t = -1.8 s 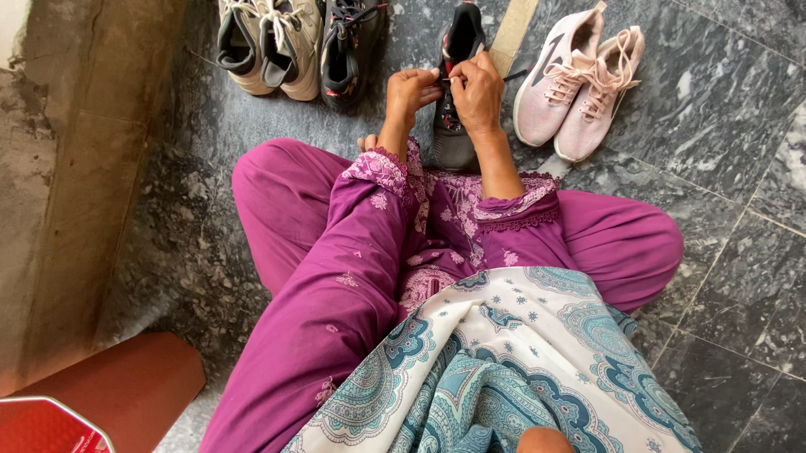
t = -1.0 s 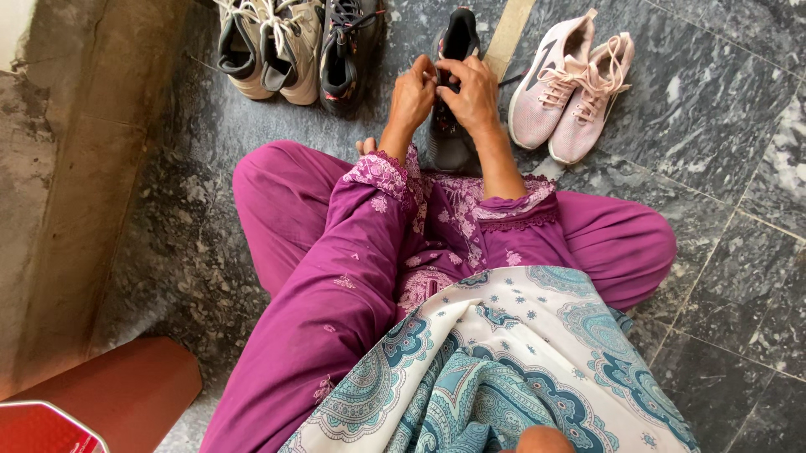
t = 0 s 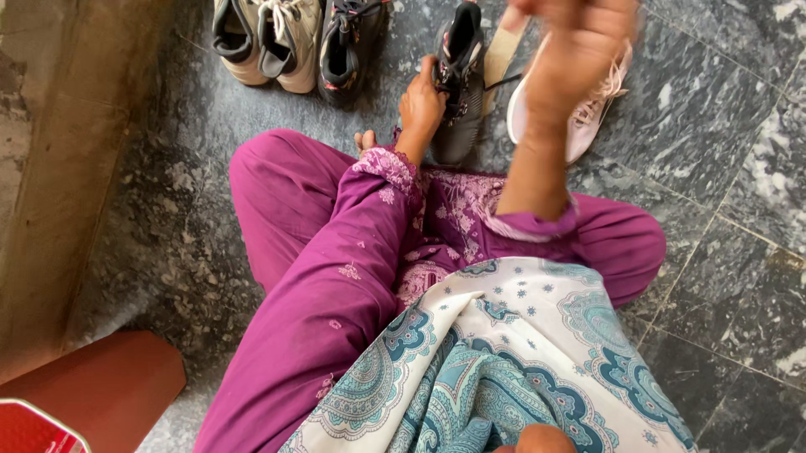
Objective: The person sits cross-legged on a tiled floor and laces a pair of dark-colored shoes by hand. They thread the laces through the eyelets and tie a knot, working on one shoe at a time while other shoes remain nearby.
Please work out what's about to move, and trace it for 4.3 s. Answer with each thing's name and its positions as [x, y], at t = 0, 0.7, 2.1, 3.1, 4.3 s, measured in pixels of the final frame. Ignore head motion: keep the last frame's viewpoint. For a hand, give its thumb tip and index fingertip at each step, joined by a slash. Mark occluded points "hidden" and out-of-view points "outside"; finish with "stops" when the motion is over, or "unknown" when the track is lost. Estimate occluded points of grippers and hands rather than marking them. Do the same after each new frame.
left hand: [443, 96]/[434, 62] [454, 48]/[467, 37] [462, 73]/[460, 70] [460, 68]/[457, 69] [447, 80]/[462, 62]
right hand: outside [520, 102]/[518, 94] [468, 76]/[473, 73] [468, 79]/[470, 75] [786, 91]/[768, 85]

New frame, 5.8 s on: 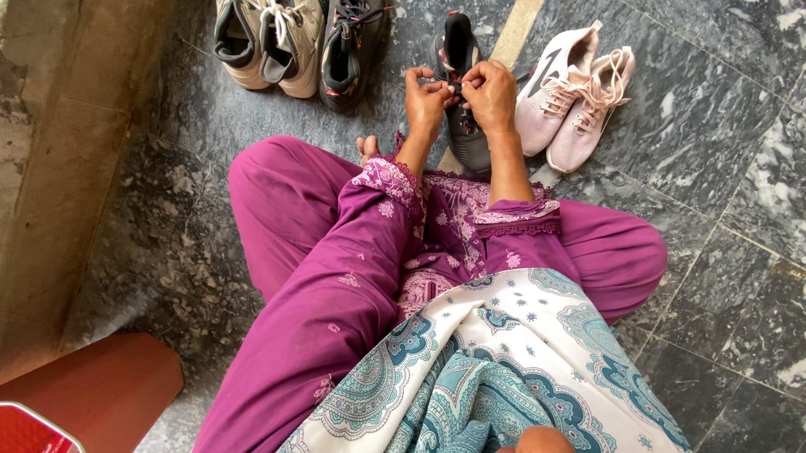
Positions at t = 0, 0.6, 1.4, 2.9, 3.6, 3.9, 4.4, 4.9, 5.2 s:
dark grey sneaker with black laces: [463, 93] [463, 92] [465, 92] [454, 107] [462, 109] [459, 111] [466, 113] [455, 106] [462, 113]
left hand: [451, 89]/[430, 74] [452, 85]/[432, 70] [450, 85]/[441, 67] [413, 49]/[412, 45] [434, 99]/[430, 95] [429, 89]/[422, 88] [477, 85]/[468, 76] [458, 91]/[455, 87] [460, 58]/[463, 61]
right hand: [466, 84]/[466, 81] [464, 82]/[467, 80] [458, 73]/[457, 66] [458, 105]/[478, 86] [505, 85]/[502, 93] [496, 84]/[490, 90] [482, 85]/[478, 64] [454, 112]/[444, 103] [485, 104]/[476, 93]

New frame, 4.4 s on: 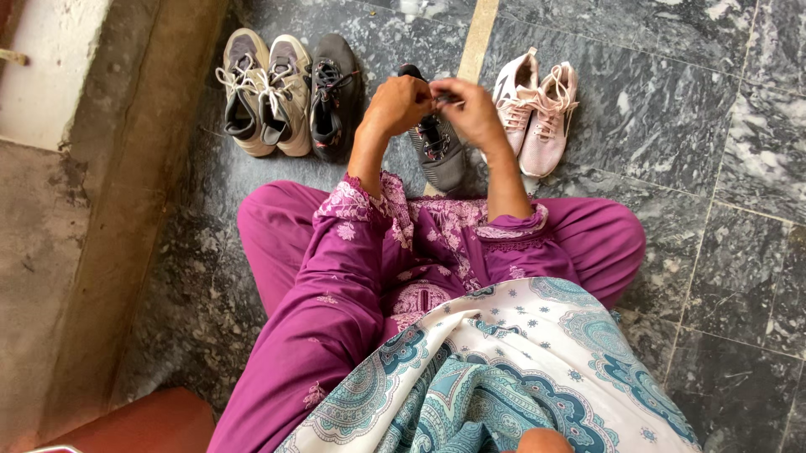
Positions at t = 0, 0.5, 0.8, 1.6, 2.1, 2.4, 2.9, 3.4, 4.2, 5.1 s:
left hand: [435, 105]/[428, 99] [432, 116]/[431, 114] [425, 88]/[428, 90] [419, 97]/[412, 106] [423, 97]/[416, 100] [421, 98]/[415, 96] [386, 123]/[384, 115] [412, 112]/[414, 111] [424, 102]/[424, 98] [426, 101]/[432, 110]
right hand: [438, 104]/[431, 87] [420, 131]/[411, 126] [444, 118]/[434, 111] [426, 109]/[424, 100] [438, 111]/[443, 104] [452, 105]/[451, 98] [466, 126]/[467, 116] [452, 128]/[457, 122] [425, 115]/[426, 116] [438, 115]/[434, 104]

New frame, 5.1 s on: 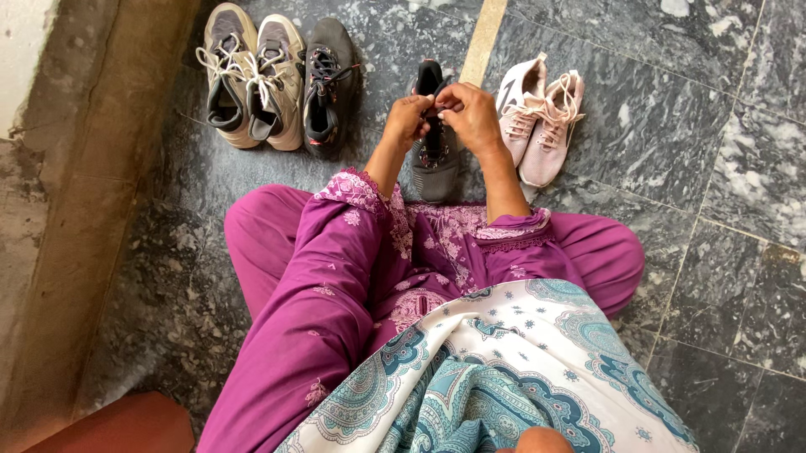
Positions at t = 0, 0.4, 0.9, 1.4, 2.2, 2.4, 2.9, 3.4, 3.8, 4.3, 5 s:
dark grey sneaker with black laces: [435, 132] [433, 130] [433, 134] [435, 132] [434, 131] [435, 131] [432, 130] [432, 131] [432, 134] [429, 133] [461, 115]
left hand: [428, 96]/[434, 106] [434, 106]/[441, 111] [431, 112]/[433, 121] [426, 111]/[418, 113] [432, 104]/[424, 106] [428, 98]/[425, 102] [420, 97]/[423, 108] [424, 105]/[424, 109] [403, 111]/[400, 114] [402, 104]/[415, 90] [441, 138]/[436, 134]
right hand: [443, 112]/[441, 100] [441, 98]/[445, 93] [439, 109]/[431, 96] [434, 110]/[429, 102] [440, 107]/[440, 105] [442, 102]/[445, 94] [455, 89]/[469, 75] [445, 105]/[446, 105] [467, 114]/[465, 113] [445, 141]/[463, 134] [466, 95]/[453, 89]

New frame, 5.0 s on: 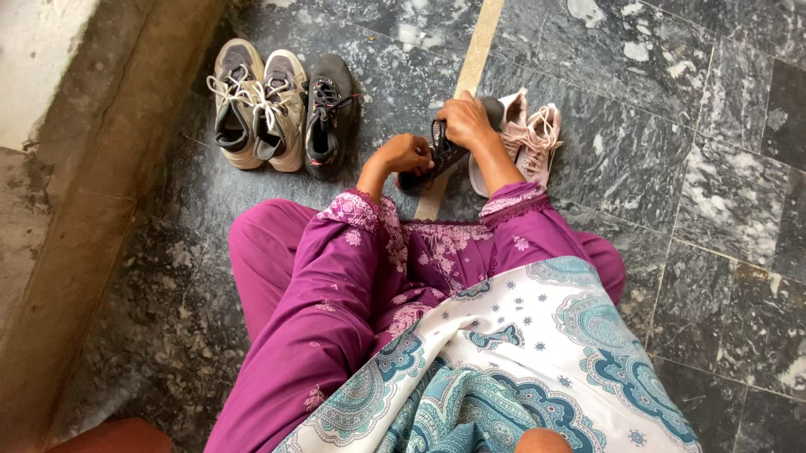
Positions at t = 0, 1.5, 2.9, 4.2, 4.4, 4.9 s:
dark grey sneaker with black laces: [448, 145] [420, 138] [440, 137] [420, 138] [423, 137] [414, 143]
left hand: [430, 166]/[426, 162] [423, 148]/[415, 142] [423, 152]/[417, 142] [435, 153]/[429, 146] [442, 162]/[430, 157] [409, 142]/[411, 168]
right hand: [453, 127]/[440, 122] [437, 162]/[446, 138] [439, 149]/[441, 147] [445, 156]/[435, 152] [448, 163]/[445, 161] [444, 156]/[442, 163]

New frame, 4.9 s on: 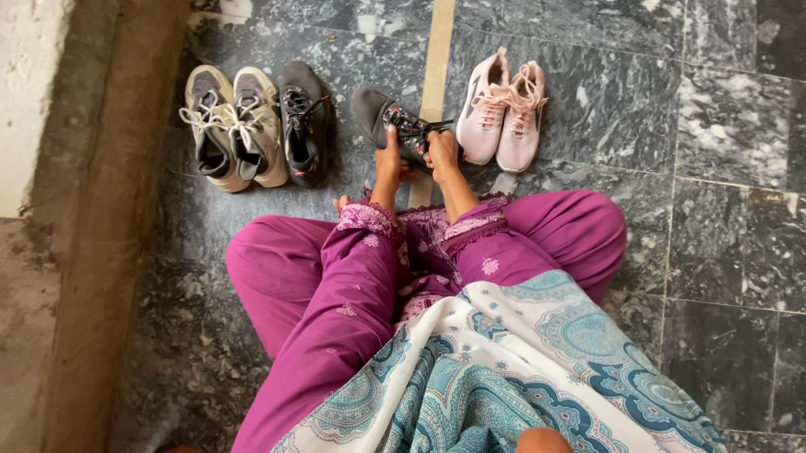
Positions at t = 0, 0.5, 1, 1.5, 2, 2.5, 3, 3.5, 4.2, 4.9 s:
dark grey sneaker with black laces: [397, 126] [407, 115] [398, 159] [446, 101] [456, 99] [463, 121] [472, 123] [478, 119] stops
dark grey sneaker with black laces: [306, 122] [306, 122] [306, 122] [306, 122] [306, 122] [306, 122] [306, 122] [306, 122] [299, 99] [387, 128]
pale pink sneaker: [484, 108] [484, 108] [484, 108] [484, 108] [509, 103] [511, 126] [519, 124] stops
pale pink sneaker: [521, 117] [521, 117] [521, 117] [521, 117] [521, 117] [549, 127] [556, 121] [571, 118] [542, 110] [542, 110]
left hand: [391, 126]/[400, 152] [388, 103]/[389, 114] [382, 119]/[376, 93] [442, 130]/[422, 97] [446, 132]/[438, 92] [457, 154]/[446, 117] [463, 164]/[457, 119] [471, 156]/[462, 115] [307, 118]/[295, 120] [335, 119]/[341, 111]
right hand: [430, 134]/[429, 141] [435, 150]/[437, 155] [433, 154]/[433, 160] [448, 75]/[445, 68] [512, 94]/[512, 95] [513, 118]/[509, 114] [589, 98]/[595, 82] [583, 91]/[592, 74] [304, 106]/[296, 95] [369, 141]/[369, 146]

